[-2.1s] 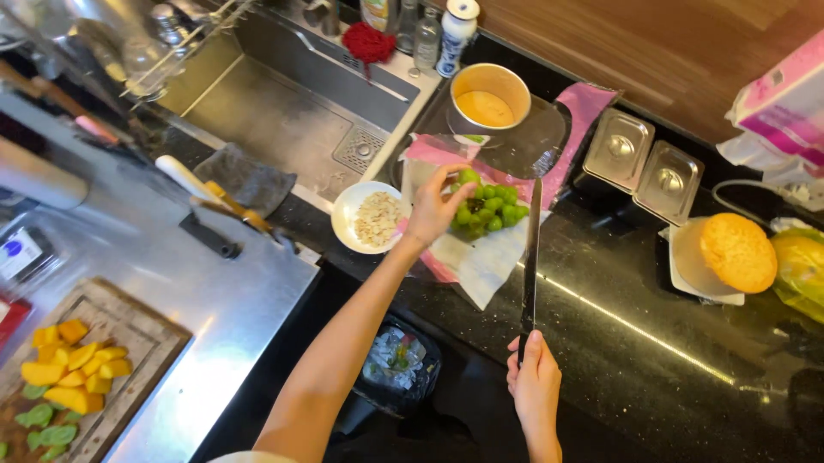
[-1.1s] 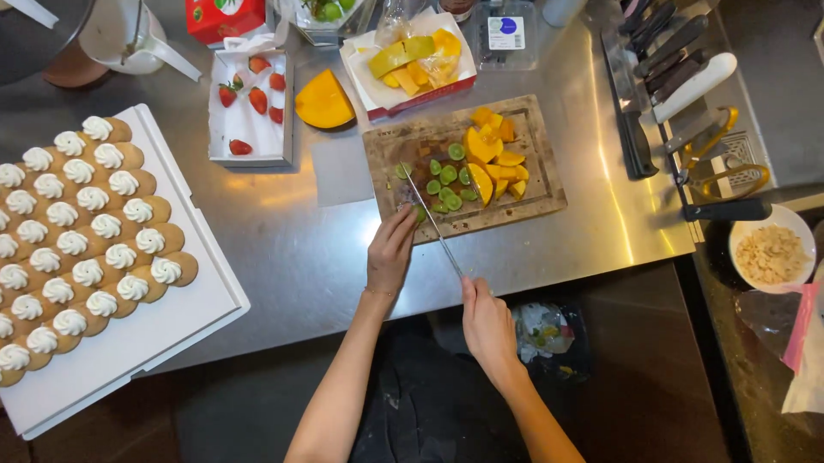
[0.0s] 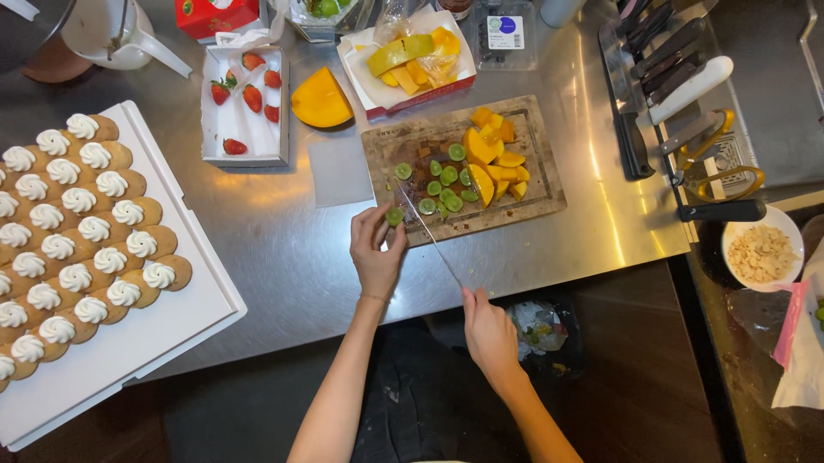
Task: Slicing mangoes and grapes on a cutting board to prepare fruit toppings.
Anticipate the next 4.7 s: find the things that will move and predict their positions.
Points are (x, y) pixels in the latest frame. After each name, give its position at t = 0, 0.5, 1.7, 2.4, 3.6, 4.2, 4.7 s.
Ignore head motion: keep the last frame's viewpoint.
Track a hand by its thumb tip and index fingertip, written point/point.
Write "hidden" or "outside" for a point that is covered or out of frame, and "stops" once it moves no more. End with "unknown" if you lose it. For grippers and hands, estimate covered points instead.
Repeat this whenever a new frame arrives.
long serrated knife with black handle: (440, 252) (441, 241) (426, 233) (538, 258) outside outside outside
green grape: (394, 216) (409, 216) (415, 213) (420, 215) hidden hidden hidden
left hand: (402, 226)/(391, 204) (412, 227)/(403, 208) (412, 224)/(405, 208) (433, 226)/(423, 198) outside outside outside
right hand: (466, 293)/(475, 305) (469, 285)/(469, 304) (449, 268)/(459, 282) (552, 317)/(532, 332) outside outside outside

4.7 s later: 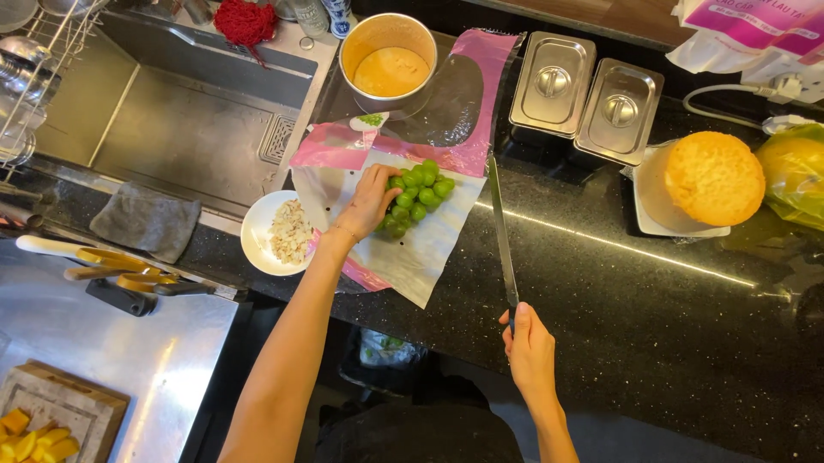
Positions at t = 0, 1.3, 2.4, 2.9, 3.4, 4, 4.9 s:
long serrated knife with black handle: (503, 248) outside outside outside outside outside (142, 407)
green grape: (394, 184) outside outside outside outside outside hidden
left hand: (398, 192)/(398, 175) outside outside outside outside outside outside/(239, 452)
right hand: (524, 306)/(504, 325) outside outside outside outside outside outside

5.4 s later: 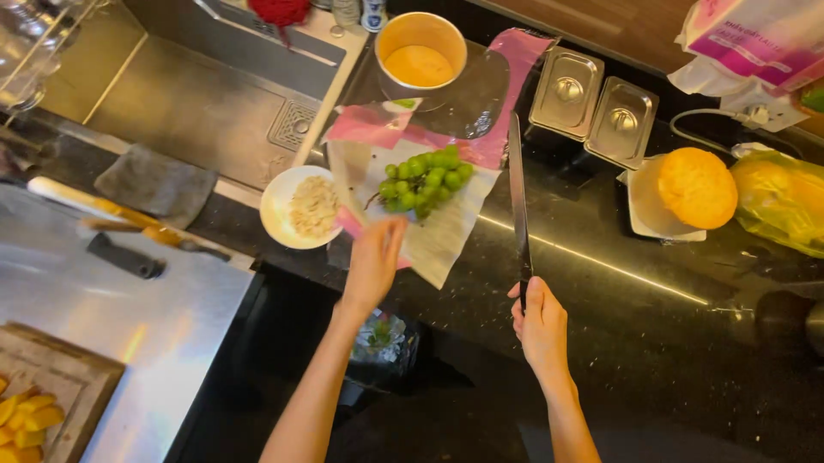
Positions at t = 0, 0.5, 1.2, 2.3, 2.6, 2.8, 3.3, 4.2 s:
long serrated knife with black handle: (520, 219) (525, 187) (481, 199) outside outside outside outside outside
green grape: hidden (415, 169) (378, 196) outside outside outside outside outside
left hand: (399, 227)/(401, 221) (423, 180)/(412, 159) (380, 212)/(365, 179) outside outside outside outside outside
right hand: (536, 280)/(513, 298) (547, 239)/(529, 259) (505, 253)/(491, 271) outside outside outside outside outside

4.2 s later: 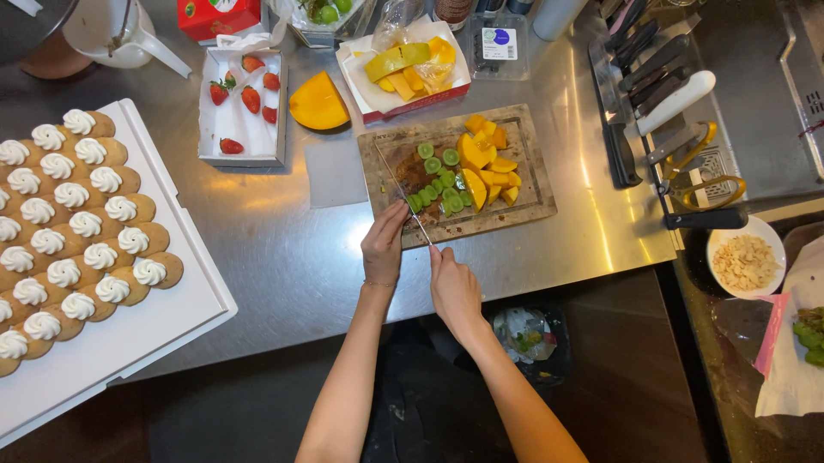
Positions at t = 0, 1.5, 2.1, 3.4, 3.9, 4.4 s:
long serrated knife with black handle: (418, 223) outside outside outside outside outside
left hand: (402, 220)/(404, 205) outside outside outside outside outside
right hand: (433, 249)/(443, 265) outside outside outside outside outside

